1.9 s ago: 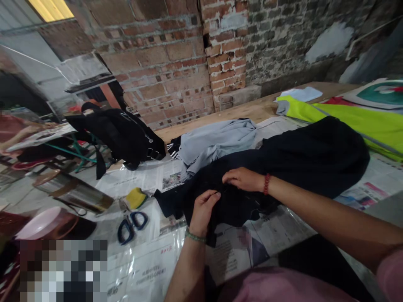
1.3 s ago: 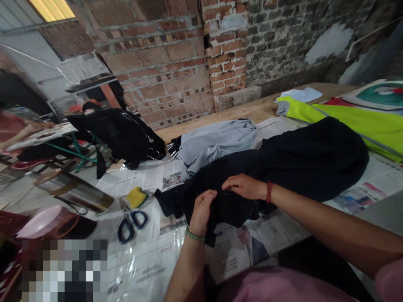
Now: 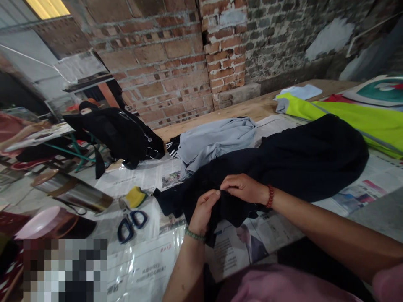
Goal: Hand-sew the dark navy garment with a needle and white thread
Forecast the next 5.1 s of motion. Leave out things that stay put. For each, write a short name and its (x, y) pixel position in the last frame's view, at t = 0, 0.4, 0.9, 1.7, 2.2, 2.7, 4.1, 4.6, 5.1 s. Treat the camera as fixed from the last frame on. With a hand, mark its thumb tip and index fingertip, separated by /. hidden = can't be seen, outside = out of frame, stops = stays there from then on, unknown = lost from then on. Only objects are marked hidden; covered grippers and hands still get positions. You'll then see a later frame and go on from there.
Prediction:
dark navy garment: (271, 164) (271, 165) (271, 165) (270, 165) (270, 183) (267, 184) (280, 162) (279, 167) (268, 177)
needle with white thread: hidden hidden hidden (223, 181) (222, 147) (221, 147) (249, 172) (251, 173) (288, 163)
left hand: (222, 193)/(222, 200) (222, 193)/(225, 198) (220, 192)/(220, 200) (221, 191)/(219, 198) (220, 192)/(217, 198) (218, 191)/(217, 197) (222, 214)/(220, 213) (224, 198)/(222, 196) (222, 204)/(222, 201)
right hand: (227, 190)/(221, 194) (226, 189)/(219, 190) (224, 199)/(219, 192) (225, 161)/(224, 165) (226, 137)/(226, 135) (225, 139)/(224, 139) (252, 174)/(246, 175) (255, 174)/(249, 173) (294, 163)/(291, 157)

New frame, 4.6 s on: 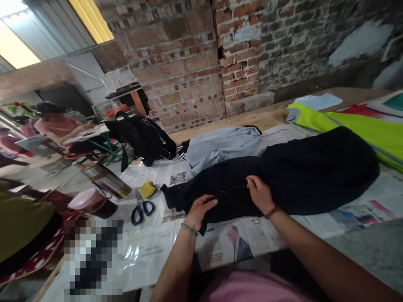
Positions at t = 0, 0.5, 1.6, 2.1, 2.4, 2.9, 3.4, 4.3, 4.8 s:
dark navy garment: (269, 176) (257, 184) (255, 186) (251, 188) (250, 187) (251, 186) (251, 187) (251, 183) (250, 189)
needle with white thread: (246, 180) (267, 173) (295, 169) (220, 208) (219, 206) (219, 205) (217, 203) (217, 189) (215, 146)
left hand: (217, 198)/(217, 196) (215, 202)/(215, 201) (211, 200)/(213, 203) (211, 202)/(213, 199) (211, 203)/(214, 200) (214, 204)/(217, 202) (216, 206)/(219, 203) (211, 203)/(212, 201) (206, 200)/(206, 201)
right hand: (249, 180)/(245, 179) (271, 174)/(270, 168) (286, 178)/(285, 173) (222, 213)/(224, 218) (220, 210)/(222, 214) (218, 207)/(222, 211) (223, 205)/(223, 203) (216, 179)/(220, 182) (216, 145)/(216, 145)

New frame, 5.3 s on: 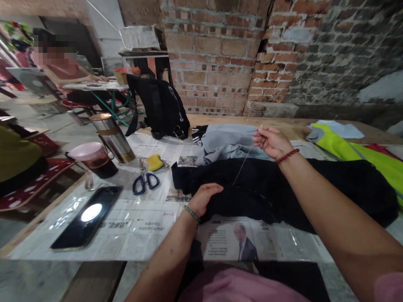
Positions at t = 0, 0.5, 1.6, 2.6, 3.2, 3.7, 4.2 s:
needle with white thread: (260, 128) (249, 142) (227, 187) (224, 194) (225, 192) (226, 190) (229, 184)
right hand: (258, 131)/(259, 130) (248, 144)/(248, 142) (237, 188)/(227, 192) (229, 188)/(223, 181) (231, 194)/(227, 191) (228, 192)/(226, 193) (232, 180)/(232, 181)

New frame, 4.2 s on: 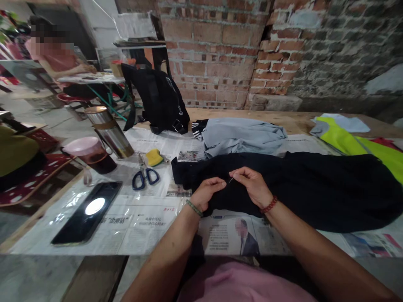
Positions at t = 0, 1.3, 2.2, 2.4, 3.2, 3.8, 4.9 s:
dark navy garment: (281, 181) (273, 191) (277, 182) (277, 182) (282, 177) (283, 177) (286, 177)
needle with white thread: (230, 180) (247, 142) (228, 188) (229, 187) (229, 180) (231, 179) (237, 175)
right hand: (233, 175)/(233, 176) (247, 148)/(245, 148) (230, 194)/(230, 197) (230, 191)/(230, 193) (231, 180)/(229, 179) (231, 181)/(233, 180) (239, 170)/(240, 174)

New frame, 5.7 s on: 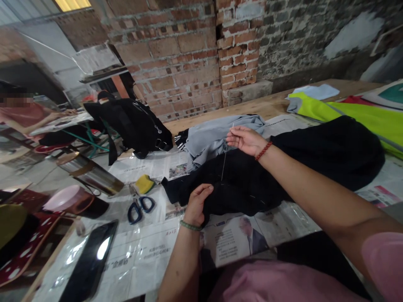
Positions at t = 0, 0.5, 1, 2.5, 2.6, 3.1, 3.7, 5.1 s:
dark navy garment: (268, 180) (270, 160) (270, 166) (269, 168) stops
needle with white thread: (232, 128) (219, 168) hidden (215, 191) (216, 190) (218, 184) (224, 178) (220, 192)
right hand: (231, 132)/(232, 131) (222, 168)/(220, 168) (225, 186)/(219, 190) (225, 186)/(218, 180) (223, 196)/(215, 187) (220, 187)/(219, 188) (226, 167)/(226, 172) (225, 198)/(222, 202)

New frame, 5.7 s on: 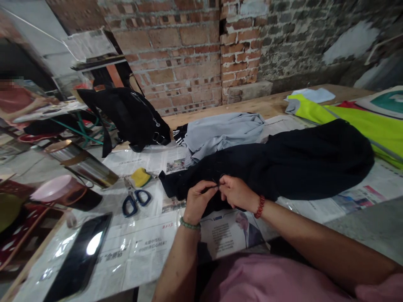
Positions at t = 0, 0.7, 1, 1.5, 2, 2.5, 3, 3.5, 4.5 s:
dark navy garment: (266, 166) (271, 167) (278, 167) (287, 174) (287, 178) (285, 168) (287, 170) (284, 172) (284, 175)
needle with white thread: (218, 187) (217, 183) (224, 185) (237, 183) (225, 166) (231, 140) (223, 170) hidden hidden
left hand: (217, 189)/(218, 187) (213, 188)/(218, 185) (220, 190)/(226, 187) (225, 205)/(224, 201) (211, 208)/(215, 205) (216, 208)/(211, 200) (218, 208)/(211, 200) (218, 206)/(215, 201) (219, 207)/(216, 202)
right hand: (220, 189)/(218, 190) (218, 180)/(216, 180) (226, 188)/(224, 184) (236, 183)/(237, 182) (229, 152)/(230, 152) (229, 143)/(231, 142) (224, 171)/(223, 169) (232, 198)/(223, 203) (225, 205)/(220, 207)

